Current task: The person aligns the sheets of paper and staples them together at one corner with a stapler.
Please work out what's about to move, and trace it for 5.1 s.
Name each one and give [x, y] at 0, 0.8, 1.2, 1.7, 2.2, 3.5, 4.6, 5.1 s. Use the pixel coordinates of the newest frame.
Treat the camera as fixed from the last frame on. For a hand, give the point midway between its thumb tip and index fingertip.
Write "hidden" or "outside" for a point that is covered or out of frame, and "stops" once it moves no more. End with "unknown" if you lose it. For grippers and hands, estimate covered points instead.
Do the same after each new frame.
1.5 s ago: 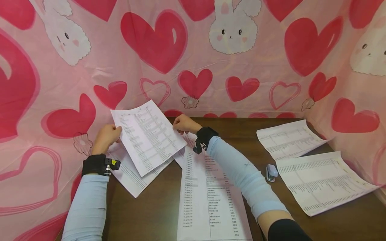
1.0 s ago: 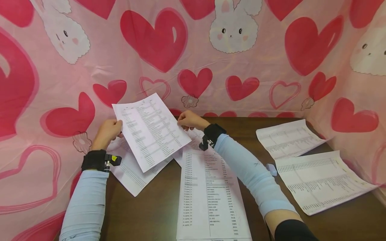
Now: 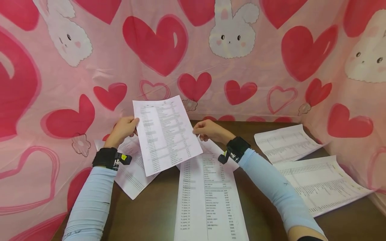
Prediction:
printed paper sheet: [166, 134] [176, 133] [181, 137] [190, 140] [196, 146] [206, 170] [207, 188] [207, 195]
left hand: [136, 122] [147, 121] [154, 123] [161, 123] [166, 128] [172, 151] [173, 169] [174, 174]
right hand: [190, 133] [200, 134] [199, 128] [205, 126] [214, 133] [228, 161] [231, 178] [231, 183]

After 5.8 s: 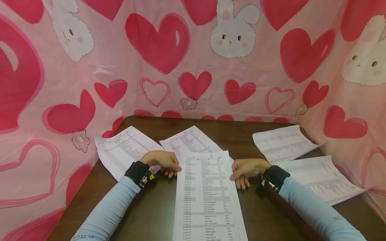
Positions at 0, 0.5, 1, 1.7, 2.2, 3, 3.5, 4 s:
printed paper sheet: [128, 154] [128, 154] [128, 154] [128, 154] [128, 154] [128, 154] [128, 154] [147, 161]
left hand: [175, 175] [176, 176] [174, 171] [160, 156] [143, 151] [118, 141] [97, 145] [96, 153]
right hand: [230, 185] [232, 185] [234, 177] [210, 158] [198, 151] [173, 143] [166, 140] [156, 141]

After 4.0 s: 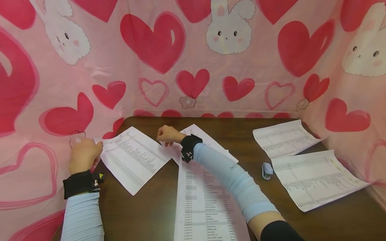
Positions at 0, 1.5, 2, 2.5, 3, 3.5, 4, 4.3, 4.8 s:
printed paper sheet: [134, 158] [130, 153] [127, 155] [127, 154] [137, 150] [152, 145] [164, 144] [174, 145] [188, 152]
left hand: [96, 153] [99, 146] [99, 142] [99, 139] [105, 136] [120, 129] [132, 128] [143, 129] [156, 134]
right hand: [155, 140] [149, 142] [147, 144] [143, 142] [156, 137] [171, 132] [187, 133] [197, 134] [212, 143]

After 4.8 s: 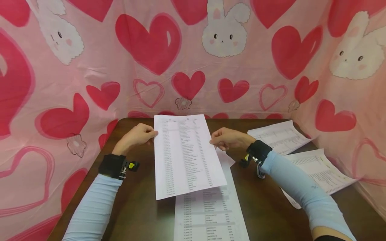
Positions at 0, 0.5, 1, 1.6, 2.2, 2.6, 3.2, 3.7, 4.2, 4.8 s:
printed paper sheet: [187, 155] [197, 163] [203, 174] [205, 187] [207, 194] stops
printed paper sheet: [226, 160] [226, 160] [226, 160] [226, 160] [226, 160] [226, 160] [226, 160] [226, 160] [226, 160] [191, 144]
left hand: [153, 137] [163, 144] [168, 154] [171, 166] [173, 174] [167, 164] [157, 142] [156, 137] [155, 141] [154, 145]
right hand: [209, 145] [221, 153] [228, 165] [232, 178] [232, 185] [228, 163] [211, 147] [205, 140] stops

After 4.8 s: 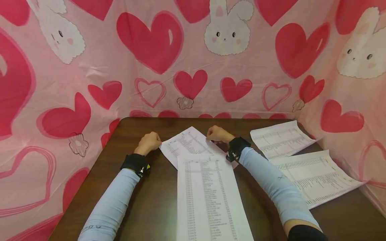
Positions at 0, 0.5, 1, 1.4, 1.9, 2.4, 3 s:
printed paper sheet: [192, 145] [196, 142] [197, 138] [198, 135] [196, 130] [192, 121] [190, 110]
left hand: [155, 144] [157, 133] [157, 125] [157, 121] [163, 127] [159, 113] [158, 94]
right hand: [204, 140] [204, 137] [207, 132] [206, 125] [204, 117] [204, 105] [208, 98]

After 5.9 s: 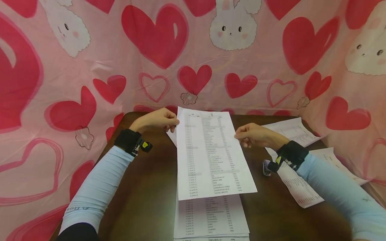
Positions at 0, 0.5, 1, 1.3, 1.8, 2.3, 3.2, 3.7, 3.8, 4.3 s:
printed paper sheet: [212, 151] [212, 164] [212, 170] [211, 173] [210, 179] [210, 184] [210, 189] stops
left hand: [173, 126] [173, 137] [173, 145] [173, 147] [174, 153] [175, 158] [177, 163] [176, 160] [175, 155] [172, 123]
right hand: [233, 138] [234, 151] [233, 157] [233, 160] [232, 165] [232, 169] [230, 172] [232, 170] [233, 165] [224, 138]

